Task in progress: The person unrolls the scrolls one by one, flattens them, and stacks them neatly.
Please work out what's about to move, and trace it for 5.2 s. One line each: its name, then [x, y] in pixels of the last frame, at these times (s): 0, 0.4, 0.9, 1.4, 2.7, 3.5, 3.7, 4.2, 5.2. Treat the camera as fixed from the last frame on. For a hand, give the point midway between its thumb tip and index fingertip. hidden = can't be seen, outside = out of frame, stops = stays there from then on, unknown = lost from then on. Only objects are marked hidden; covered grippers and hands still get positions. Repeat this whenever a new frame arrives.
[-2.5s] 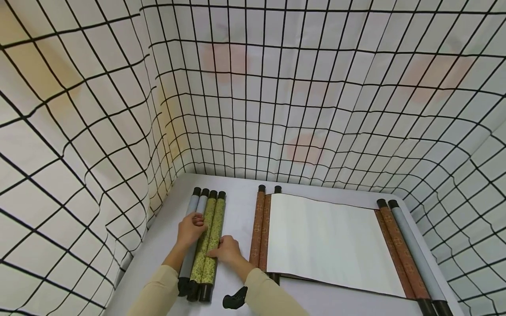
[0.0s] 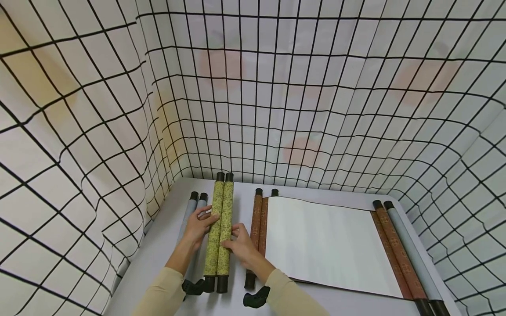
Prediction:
green patterned scroll: [221, 229] [228, 226] [240, 225] [250, 224] [272, 224] [282, 224] stops
left hand: [220, 209] [227, 206] [240, 206] [249, 205] [271, 204] [280, 203] stops
right hand: [229, 234] [236, 229] [248, 226] [257, 225] [279, 226] [288, 218] [288, 218] [292, 220] [294, 220]

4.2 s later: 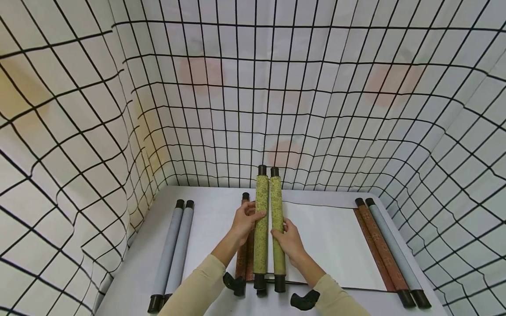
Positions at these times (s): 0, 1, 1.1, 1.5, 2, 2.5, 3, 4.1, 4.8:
right hand: [279, 222] [280, 221] [282, 221] [286, 220] [284, 221] [291, 219] [289, 224] [291, 221] [294, 221]

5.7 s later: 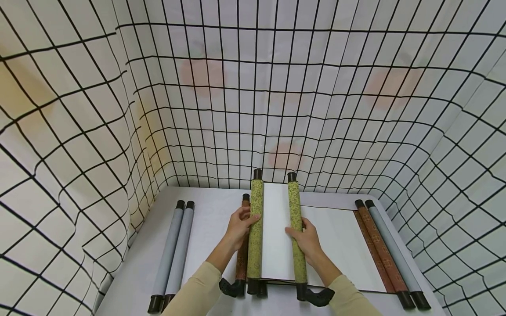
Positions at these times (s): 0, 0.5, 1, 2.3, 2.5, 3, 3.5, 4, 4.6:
right hand: [295, 221] [298, 220] [302, 220] [304, 218] [307, 216] [304, 218] [311, 218] stops

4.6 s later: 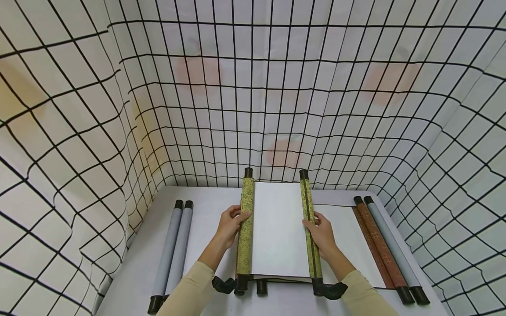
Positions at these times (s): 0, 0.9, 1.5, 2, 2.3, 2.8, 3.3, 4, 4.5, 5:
right hand: [311, 215] [315, 213] [318, 213] [318, 213] [318, 212] [322, 214] [326, 213] [328, 211] stops

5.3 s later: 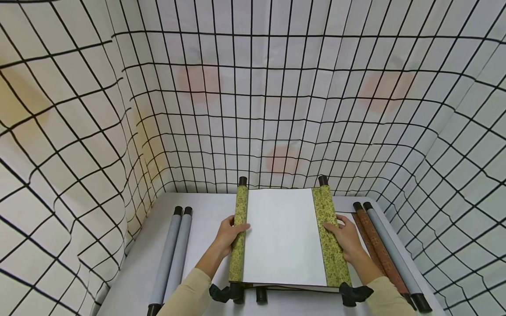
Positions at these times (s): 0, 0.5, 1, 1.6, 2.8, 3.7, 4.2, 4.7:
left hand: [249, 219] [247, 218] [245, 216] [245, 219] [244, 219] [239, 219] stops
right hand: [331, 217] [336, 219] [338, 218] [339, 218] [347, 219] [348, 218] stops

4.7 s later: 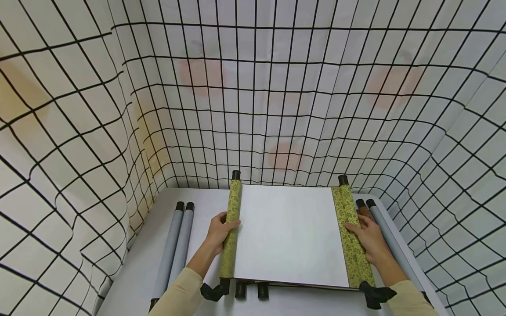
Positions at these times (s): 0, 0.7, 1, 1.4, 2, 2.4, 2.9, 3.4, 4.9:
left hand: [241, 215] [238, 215] [239, 217] [237, 216] [235, 215] [234, 216] [233, 217] [235, 217] [227, 217]
right hand: [355, 217] [356, 217] [356, 217] [356, 216] [358, 217] [360, 217] [363, 217] [365, 218] [368, 217]

